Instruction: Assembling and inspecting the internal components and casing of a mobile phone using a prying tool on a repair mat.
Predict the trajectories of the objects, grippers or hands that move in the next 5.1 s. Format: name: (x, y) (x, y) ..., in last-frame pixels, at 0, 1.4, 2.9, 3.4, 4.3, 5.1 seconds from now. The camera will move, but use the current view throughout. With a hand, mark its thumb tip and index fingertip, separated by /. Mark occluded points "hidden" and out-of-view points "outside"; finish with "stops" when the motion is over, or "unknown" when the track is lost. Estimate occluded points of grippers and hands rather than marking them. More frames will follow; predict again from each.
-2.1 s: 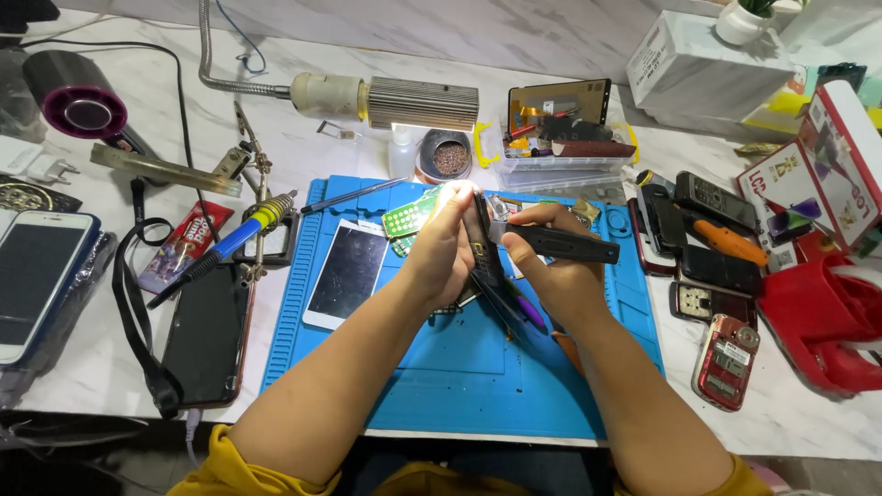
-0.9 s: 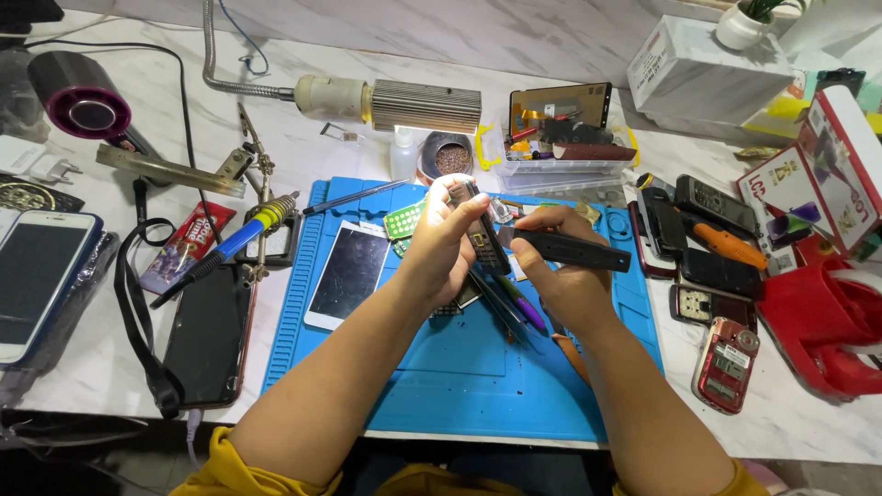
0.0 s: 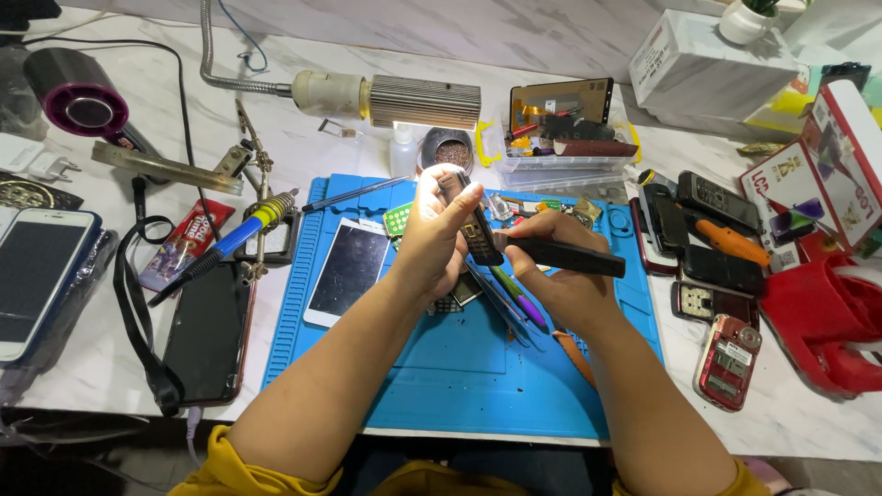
black keypad phone: (474, 223) (468, 225) (458, 215) (461, 219) (469, 217) (477, 224)
black-handled prying tool: (561, 254) (553, 247) (552, 237) (552, 228) (557, 226) (550, 242)
left hand: (480, 180)/(463, 170) (471, 185)/(457, 180) (444, 170)/(432, 176) (445, 173)/(433, 178) (479, 179)/(457, 167) (488, 190)/(469, 177)

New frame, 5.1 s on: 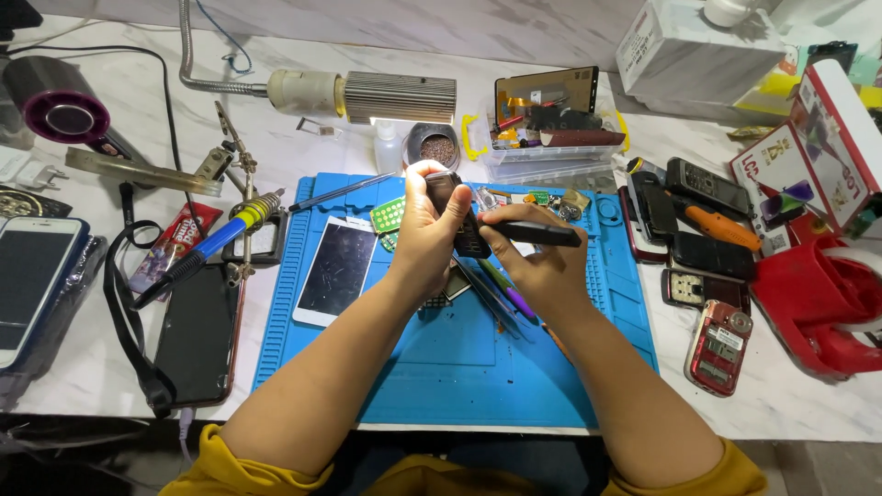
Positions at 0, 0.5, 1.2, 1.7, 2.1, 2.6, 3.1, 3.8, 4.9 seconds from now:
black-handled prying tool: (531, 233) (538, 227) (541, 232) (552, 221) (542, 234) (548, 235) (530, 253) (510, 275) (494, 273)
left hand: (467, 183)/(450, 171) (462, 180)/(445, 169) (467, 190)/(451, 174) (476, 195)/(456, 177) (479, 197)/(459, 175) (473, 190)/(457, 174) (414, 171)/(432, 178) (432, 182)/(439, 182) (442, 184)/(436, 187)
right hand: (478, 226)/(485, 223) (478, 224)/(485, 218) (481, 224)/(491, 219) (488, 221)/(496, 216) (485, 223)/(495, 219) (489, 224)/(498, 218) (486, 231)/(491, 219) (470, 239)/(472, 237) (466, 243)/(464, 238)

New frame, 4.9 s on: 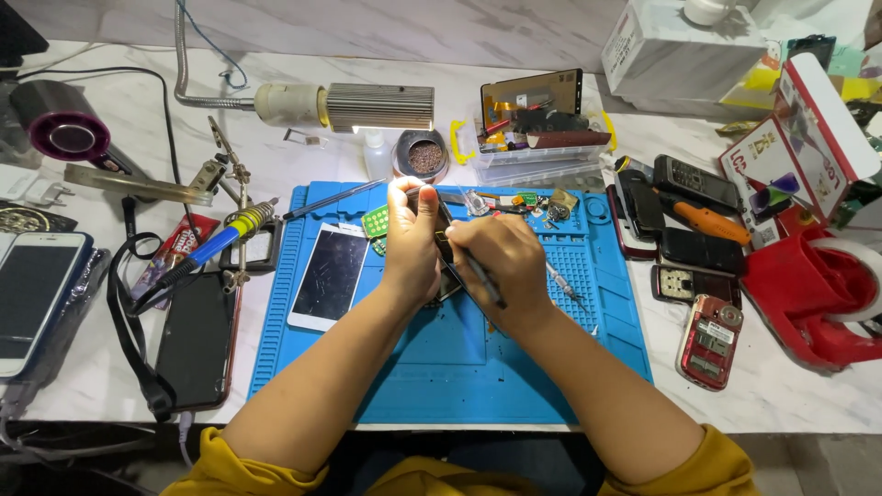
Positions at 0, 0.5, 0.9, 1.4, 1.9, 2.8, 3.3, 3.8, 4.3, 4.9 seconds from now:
black keypad phone: (441, 231) (453, 235) (452, 230) (446, 224) (442, 225) (450, 234) (452, 236) (446, 225) (465, 223) (458, 229)
black-handled prying tool: (478, 273) (527, 217) (527, 228) (524, 239) (511, 253) (509, 254) (506, 260) (500, 257) (539, 205) (531, 205)
left hand: (427, 188)/(423, 191) (430, 181)/(446, 186) (422, 177)/(440, 186) (414, 174)/(430, 183) (410, 173)/(419, 182) (418, 187)/(431, 190) (417, 194)/(430, 195) (438, 184)/(435, 184) (471, 214)/(456, 168) (449, 196)/(448, 179)
right hand: (450, 244)/(447, 240) (488, 211)/(491, 211) (480, 220)/(484, 215) (475, 232)/(478, 222) (466, 237)/(465, 234) (466, 228)/(470, 225) (464, 229)/(468, 228) (457, 228)/(461, 226) (497, 192)/(505, 194) (498, 195)/(494, 192)

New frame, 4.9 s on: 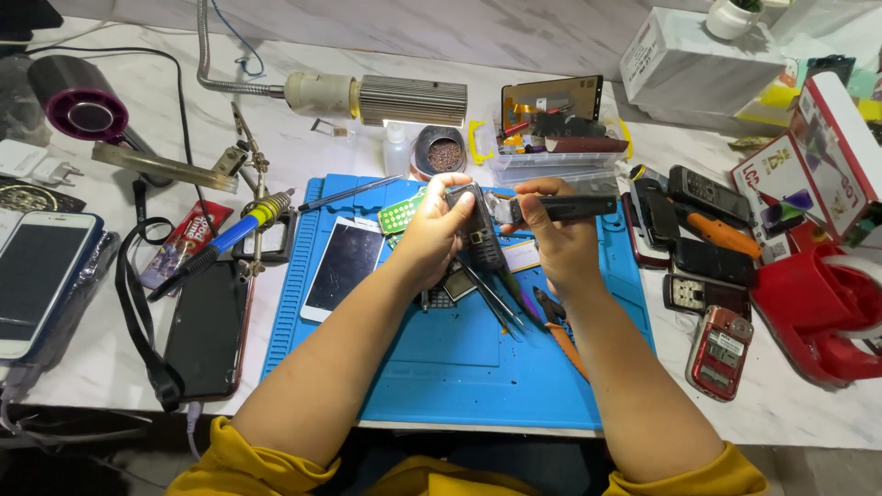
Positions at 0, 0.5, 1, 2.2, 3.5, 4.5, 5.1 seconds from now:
black keypad phone: (477, 229) (468, 239) (467, 237) (461, 235) (463, 241) stops
black-handled prying tool: (557, 208) (543, 231) (539, 242) (527, 245) (544, 242) (523, 269) (532, 239)
left hand: (469, 195)/(469, 178) (464, 172)/(479, 185) (449, 173)/(463, 198) (433, 173)/(447, 192) (441, 165)/(453, 196) (446, 174)/(453, 202) (445, 176)/(457, 199)
right hand: (524, 197)/(518, 194) (495, 221)/(507, 209) (495, 229)/(503, 221) (488, 233)/(493, 227) (500, 221)/(515, 217) (477, 240)/(488, 242) (486, 227)/(495, 226)

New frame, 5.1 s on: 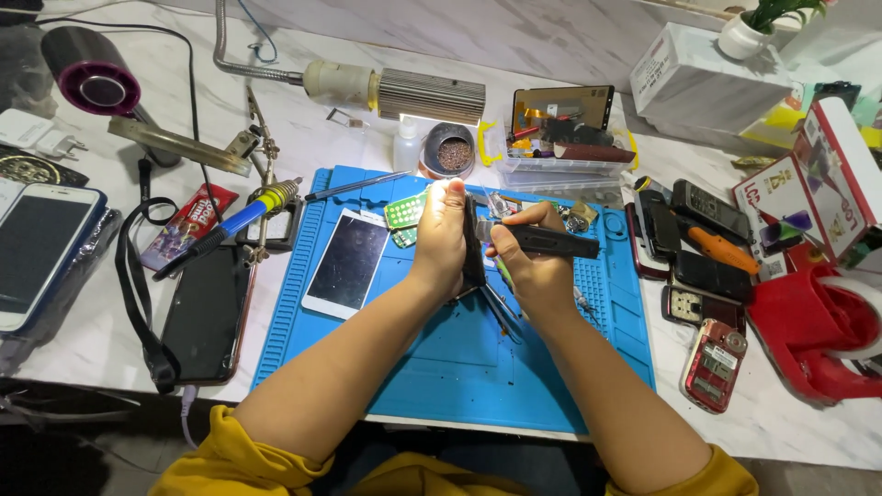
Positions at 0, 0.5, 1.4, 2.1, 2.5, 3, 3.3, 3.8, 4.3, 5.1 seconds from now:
black keypad phone: (473, 242) (478, 239) (476, 245) (487, 235) (492, 238) (500, 243) (502, 243) (500, 243) (494, 241) (484, 241)
black-handled prying tool: (540, 240) (552, 234) (543, 226) (555, 228) (585, 226) (592, 231) (592, 233) (584, 229) (565, 231) (557, 227)
left hand: (458, 172)/(467, 196) (464, 175)/(479, 204) (471, 184)/(493, 210) (503, 192)/(503, 192) (512, 213)/(518, 186) (530, 234)/(532, 196) (529, 229)/(531, 198) (526, 230)/(527, 193) (492, 206)/(505, 200) (476, 204)/(491, 200)
right hand: (496, 226)/(504, 225) (503, 218)/(512, 217) (503, 219)/(511, 215) (510, 220)/(522, 213) (542, 205)/(551, 203) (545, 206)/(554, 203) (552, 208)/(561, 207) (542, 204)/(553, 202) (525, 205)/(534, 203) (516, 215)/(519, 210)

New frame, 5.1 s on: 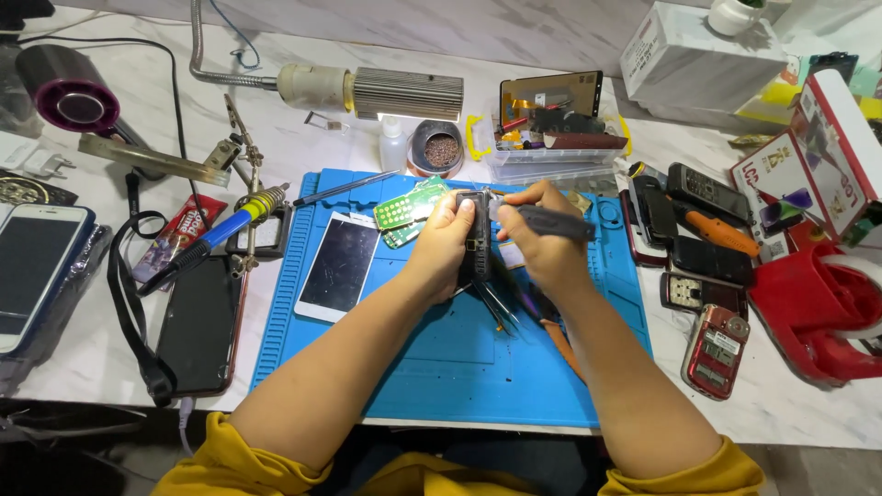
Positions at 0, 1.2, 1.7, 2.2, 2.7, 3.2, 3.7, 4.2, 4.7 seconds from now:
black keypad phone: (475, 238) (461, 233) (453, 220) (456, 212) (447, 207) (447, 204) (450, 210) stops
black-handled prying tool: (546, 222) (503, 263) (518, 249) (524, 243) (522, 251) (510, 242) (518, 230) (475, 277) (524, 236)
left hand: (466, 201)/(480, 196) (473, 189)/(464, 176) (451, 179)/(448, 165) (474, 197)/(453, 164) (449, 186)/(426, 158) (462, 197)/(444, 163) (462, 203)/(449, 166) (448, 203)/(437, 172) (453, 211)/(449, 171)
right hand: (503, 212)/(507, 206) (469, 235)/(471, 234) (475, 234)/(481, 227) (483, 230)/(488, 221) (480, 233)/(481, 227) (472, 236)/(474, 231) (475, 232)/(478, 227) (461, 242)/(457, 248) (499, 210)/(486, 228)

